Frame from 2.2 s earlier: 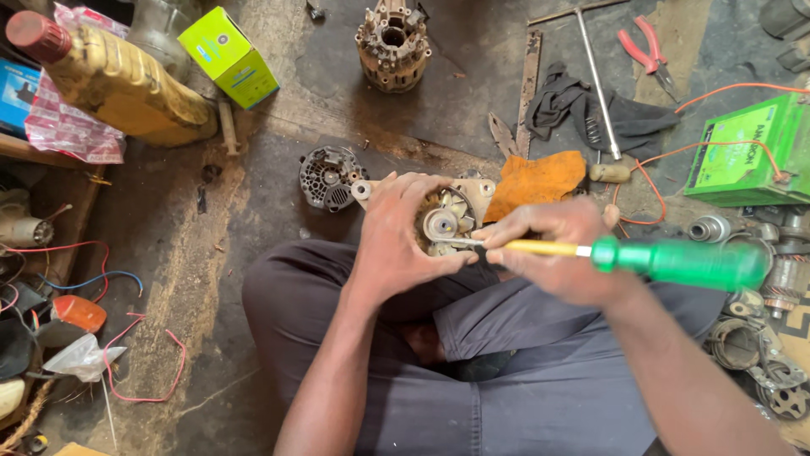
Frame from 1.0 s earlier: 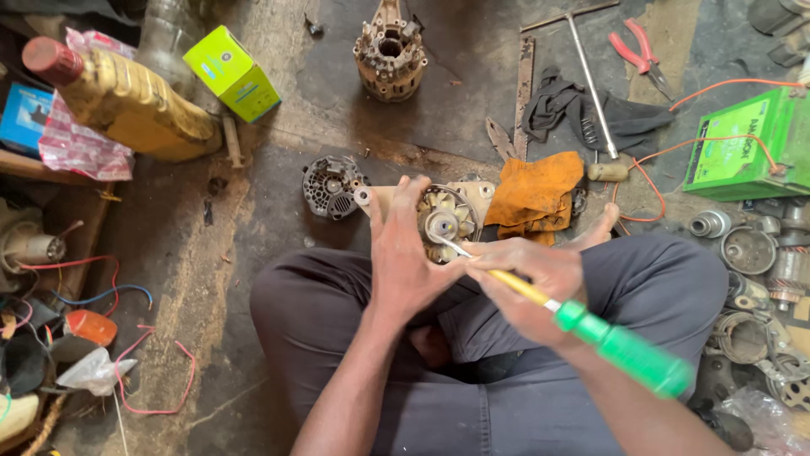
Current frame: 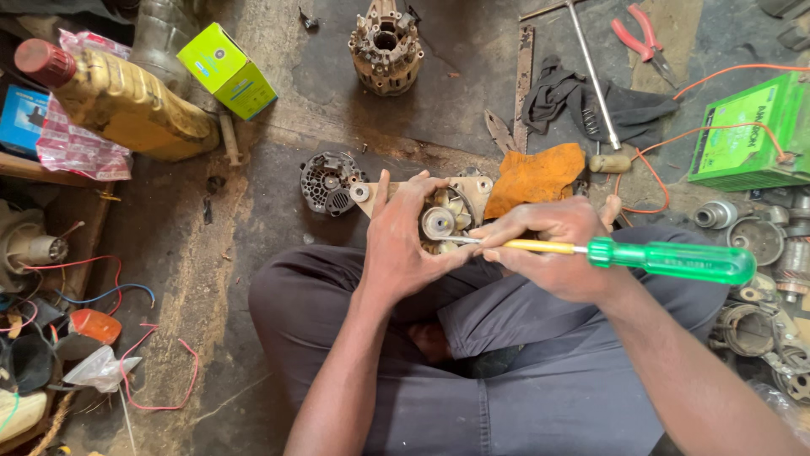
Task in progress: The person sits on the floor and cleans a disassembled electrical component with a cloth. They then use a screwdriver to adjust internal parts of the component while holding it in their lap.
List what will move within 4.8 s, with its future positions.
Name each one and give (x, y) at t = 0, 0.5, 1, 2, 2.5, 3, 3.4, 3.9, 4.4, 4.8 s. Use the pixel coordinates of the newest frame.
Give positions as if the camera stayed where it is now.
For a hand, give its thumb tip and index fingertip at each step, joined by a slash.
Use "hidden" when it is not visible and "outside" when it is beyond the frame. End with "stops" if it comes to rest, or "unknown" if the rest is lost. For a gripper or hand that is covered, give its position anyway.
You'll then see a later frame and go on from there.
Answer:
green-handled screwdriver with yellow shaft: (595, 251) (555, 296) (591, 235) (593, 300) (584, 293) (592, 278) (583, 272) (607, 256) (577, 288) (587, 263)
left hand: (472, 248)/(439, 182) (469, 246)/(437, 180) (477, 266)/(428, 164) (467, 255)/(423, 164) (473, 251)/(421, 170) (471, 240)/(415, 175) (476, 237)/(411, 178) (475, 240)/(414, 183) stops
right hand: (496, 251)/(491, 240) (471, 259)/(472, 250) (494, 247)/(485, 237) (495, 267)/(490, 258) (496, 256)/(486, 247) (492, 243)/(491, 232) (491, 240)/(487, 224) (514, 233)/(516, 221) (486, 254)/(487, 241) (493, 246)/(490, 234)

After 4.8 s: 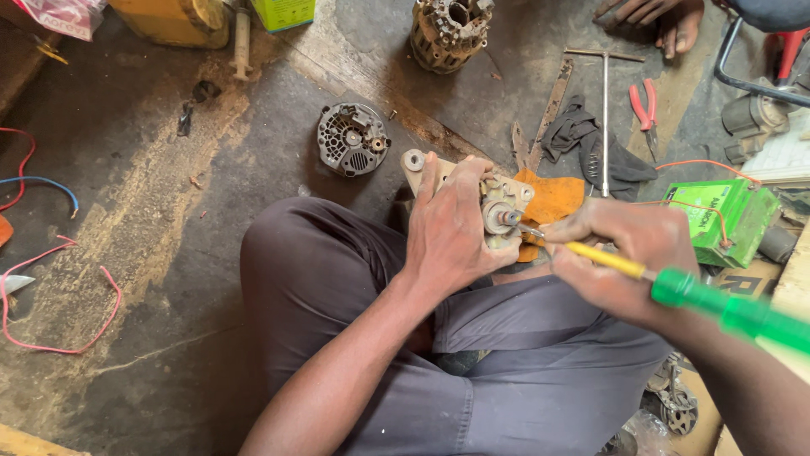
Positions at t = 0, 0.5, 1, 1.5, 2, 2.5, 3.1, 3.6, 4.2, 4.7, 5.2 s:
green-handled screwdriver with yellow shaft: (667, 284) (665, 248) (654, 222) (656, 198) (666, 238) (664, 249) (673, 235) (673, 267) (650, 291) (642, 308) (648, 293)
right hand: (561, 249)/(560, 236) (564, 230)/(559, 213) (558, 223)/(554, 207) (555, 214)/(557, 203) (565, 232)/(562, 218) (562, 235)/(557, 216) (566, 226)/(556, 211) (565, 246)/(561, 233) (552, 239)/(553, 227) (549, 245)/(558, 237) (548, 233)/(555, 227)

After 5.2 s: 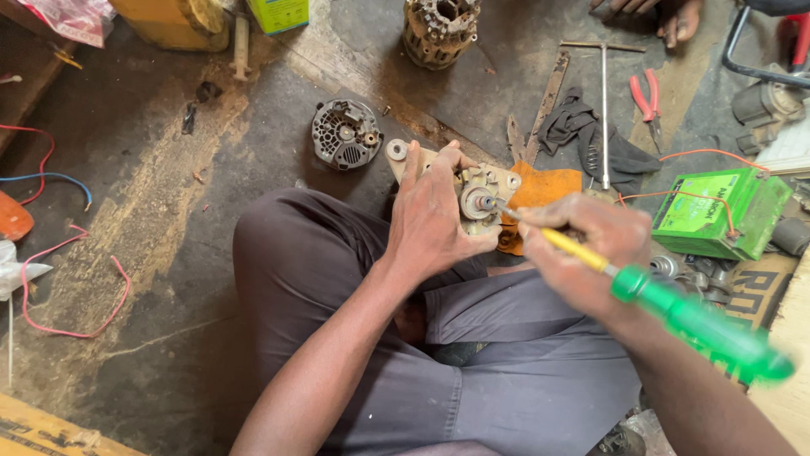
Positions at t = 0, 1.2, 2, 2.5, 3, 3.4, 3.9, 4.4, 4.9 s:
green-handled screwdriver with yellow shaft: (626, 281) (589, 308) (677, 251) (645, 219) (643, 235) (643, 233) (640, 232) (661, 283) (610, 304)
alternator front housing with rotor: (470, 196) (468, 193) (472, 184) (481, 171) (485, 181) (483, 187) (485, 186) (482, 183) (477, 191)
left hand: (494, 229)/(460, 154) (500, 223)/(451, 147) (501, 221)/(468, 145) (505, 208)/(471, 134) (503, 216)/(468, 137) (501, 217)/(465, 142) (501, 217)/(474, 138) (509, 224)/(472, 137) (500, 229)/(470, 143)
right hand: (529, 223)/(536, 217) (518, 230)/(528, 224) (610, 185)/(617, 188) (591, 197)/(590, 192) (580, 200)/(581, 195) (578, 199)/(578, 196) (568, 203)/(570, 192) (575, 230)/(581, 221) (534, 235)/(541, 228)

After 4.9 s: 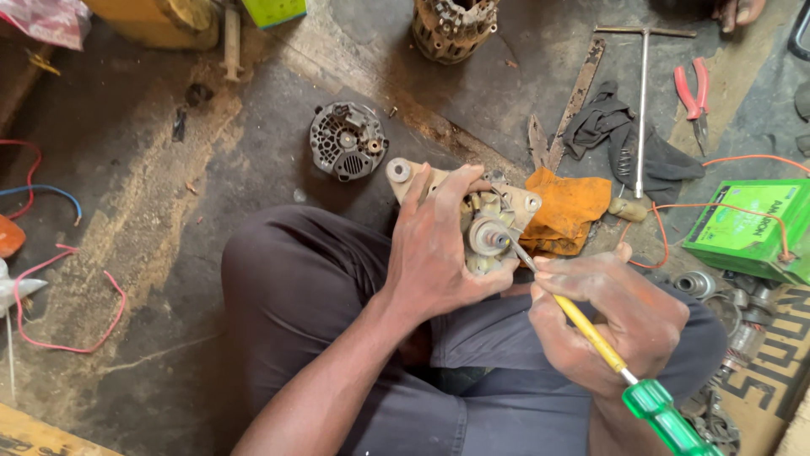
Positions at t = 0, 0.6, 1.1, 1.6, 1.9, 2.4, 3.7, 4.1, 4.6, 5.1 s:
green-handled screwdriver with yellow shaft: (635, 385) (673, 363) (659, 364) (665, 359) (664, 357) (656, 376) (640, 382) (649, 376) (662, 357) (683, 341)
left hand: (508, 264)/(473, 170) (508, 260)/(470, 174) (513, 261)/(466, 182) (512, 261)/(466, 182) (509, 252)/(462, 186) (508, 274)/(482, 186) (513, 265)/(469, 187) stops
right hand: (546, 284)/(555, 278) (545, 273)/(550, 270) (540, 270)/(547, 268) (546, 268)/(549, 264) (539, 268)/(543, 259) (517, 266)/(522, 256) (523, 261)/(527, 251) (521, 259)/(524, 247) (526, 252)/(526, 240) (533, 247)/(536, 234)

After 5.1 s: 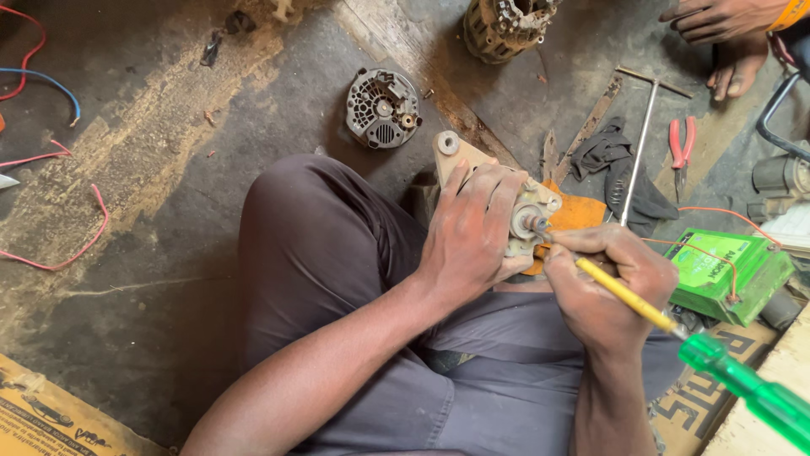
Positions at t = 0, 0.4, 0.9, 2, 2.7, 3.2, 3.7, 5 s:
green-handled screwdriver with yellow shaft: (692, 346) (696, 336) (687, 343) (714, 338) (712, 328) (722, 321) (724, 318) (733, 272)
left hand: (527, 264)/(521, 175) (530, 263)/(523, 174) (532, 243)/(527, 165) (536, 247)/(529, 176) (536, 252)/(530, 172) (534, 249)/(529, 173) (534, 243)/(530, 172) (525, 219)/(529, 174)
right hand: (565, 247)/(570, 236) (557, 255)/(561, 240) (565, 254)/(564, 234) (583, 254)/(590, 246) (577, 252)/(580, 240) (583, 242)/(587, 232) (588, 239)/(596, 233) (584, 237)/(590, 225)

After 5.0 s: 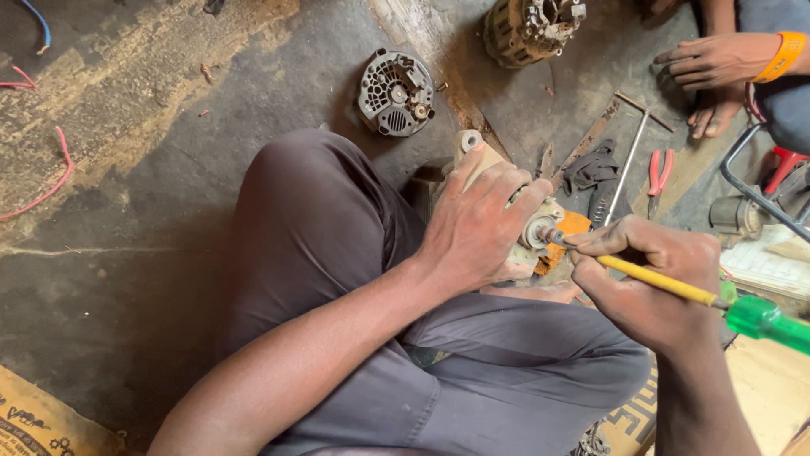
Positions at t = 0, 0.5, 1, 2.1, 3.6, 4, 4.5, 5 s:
green-handled screwdriver with yellow shaft: (724, 305) (723, 312) (719, 337) (724, 330) (713, 342) (726, 312) (740, 272) (732, 305)
left hand: (530, 230)/(543, 186) (525, 218)/(546, 183) (526, 222)/(547, 185) (527, 216)/(542, 181) (538, 243)/(544, 180) (534, 235)/(545, 182) (536, 245)/(544, 187) (528, 221)/(541, 176)
right hand: (587, 255)/(594, 245) (587, 252)/(594, 241) (591, 262)/(599, 257) (579, 253)/(587, 250) (588, 258)/(592, 250) (585, 252)/(591, 239) (587, 245)/(588, 240) (576, 254)/(577, 242)

